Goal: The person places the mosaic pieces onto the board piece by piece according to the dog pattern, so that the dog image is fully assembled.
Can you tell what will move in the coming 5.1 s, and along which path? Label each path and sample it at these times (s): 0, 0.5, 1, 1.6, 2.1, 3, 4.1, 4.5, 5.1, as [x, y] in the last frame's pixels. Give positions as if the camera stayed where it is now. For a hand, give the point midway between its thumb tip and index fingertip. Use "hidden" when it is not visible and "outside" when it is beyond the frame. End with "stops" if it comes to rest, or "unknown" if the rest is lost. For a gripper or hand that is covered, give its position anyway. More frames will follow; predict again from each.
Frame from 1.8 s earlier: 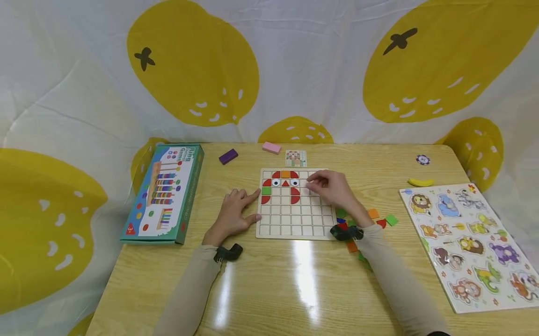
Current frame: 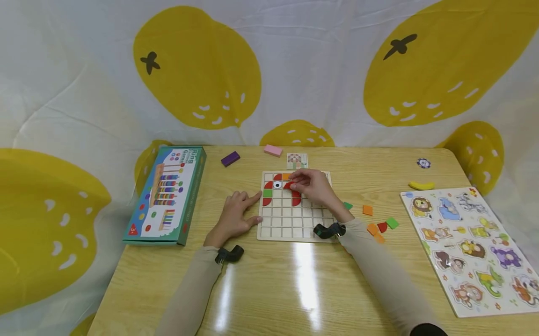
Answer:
red quarter-circle tile: [288, 185] [277, 193] stops
red quarter-circle tile: [364, 233] [364, 233] [364, 233] [366, 233] [364, 226] [278, 201] stops
orange square tile: [367, 210] [367, 210] [367, 210] [367, 210] [367, 210] [367, 210] [370, 207] [362, 200] [290, 197]
right hand: [290, 184] [276, 192] [280, 192] [364, 230] [361, 229] [275, 204] [363, 206] [355, 197] [289, 200]

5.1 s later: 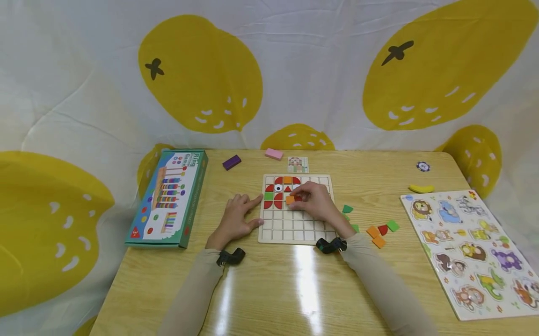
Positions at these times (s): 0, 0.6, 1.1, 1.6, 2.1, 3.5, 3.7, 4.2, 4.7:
green square tile: [346, 217] [346, 217] [345, 217] [344, 217] [333, 204] [288, 214] stops
green square tile: [355, 228] [355, 228] [355, 228] [355, 228] [355, 228] [355, 228] [353, 228] [354, 224] [303, 216]
right hand: [290, 202] [286, 206] [305, 203] [344, 220] [333, 206] [344, 220] [355, 231] [353, 227] [303, 220]

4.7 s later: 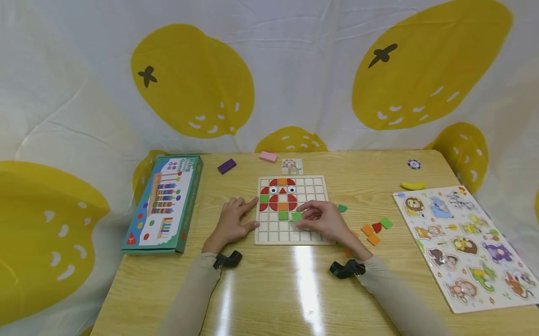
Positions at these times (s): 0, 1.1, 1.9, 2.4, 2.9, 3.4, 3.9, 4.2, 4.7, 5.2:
green square tile: [297, 217] [284, 224] stops
green square tile: hidden hidden [341, 239] [341, 239] [342, 242] [335, 223] [290, 222] [283, 231] stops
right hand: [298, 220] [286, 229] [341, 245] [339, 241] [339, 248] [332, 228] [290, 226] [282, 237] stops

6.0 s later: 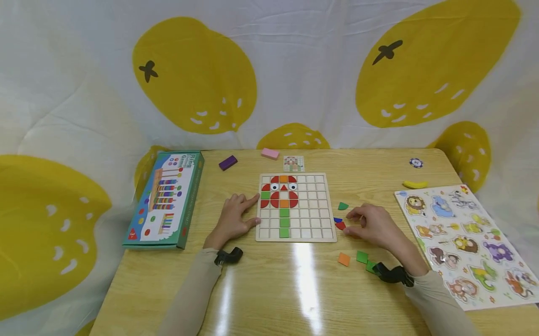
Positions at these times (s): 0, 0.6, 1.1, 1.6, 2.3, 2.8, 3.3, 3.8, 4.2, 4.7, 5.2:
orange square tile: [351, 231] [329, 213] [295, 214] stops
orange square tile: [368, 228] [368, 228] [368, 228] [368, 228] [368, 225] [362, 214] [301, 217] [296, 221] stops
orange square tile: [375, 238] [375, 238] [375, 238] [375, 238] [375, 238] [375, 238] [375, 238] [375, 238] [375, 238] [373, 237] [350, 215]
right hand: [345, 228] [328, 217] [296, 216] [294, 214] [366, 226] [361, 214] [303, 220] [297, 224] [311, 223] [371, 242] [347, 216]

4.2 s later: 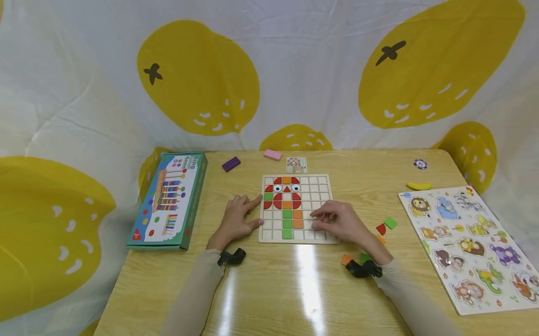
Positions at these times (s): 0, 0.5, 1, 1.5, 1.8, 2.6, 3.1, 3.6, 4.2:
orange square tile: [380, 239] [376, 239] [353, 217] [310, 214] stops
orange square tile: [346, 259] [346, 259] [346, 259] hidden hidden [347, 261] [345, 241] [313, 220] [308, 223]
right hand: [314, 224] [374, 244] [350, 217] [313, 216] [309, 216] [347, 252] [344, 244] [316, 223] [308, 225]

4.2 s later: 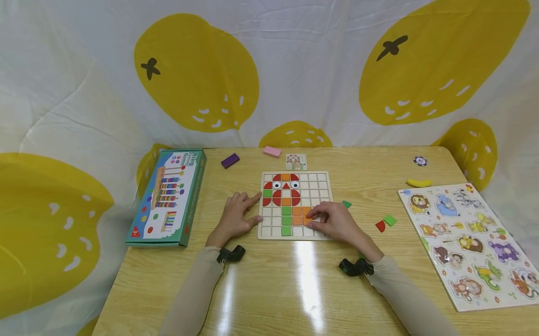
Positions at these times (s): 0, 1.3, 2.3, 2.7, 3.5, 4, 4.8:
red quarter-circle tile: [344, 225] [344, 225] [344, 225] [351, 214] hidden hidden hidden
dark green quarter-circle tile: [347, 203] [347, 203] [347, 203] [347, 203] [346, 205] [325, 205] [317, 211]
right hand: [308, 223] [286, 235] [346, 228] [351, 218] [344, 207] [326, 202] [334, 205]

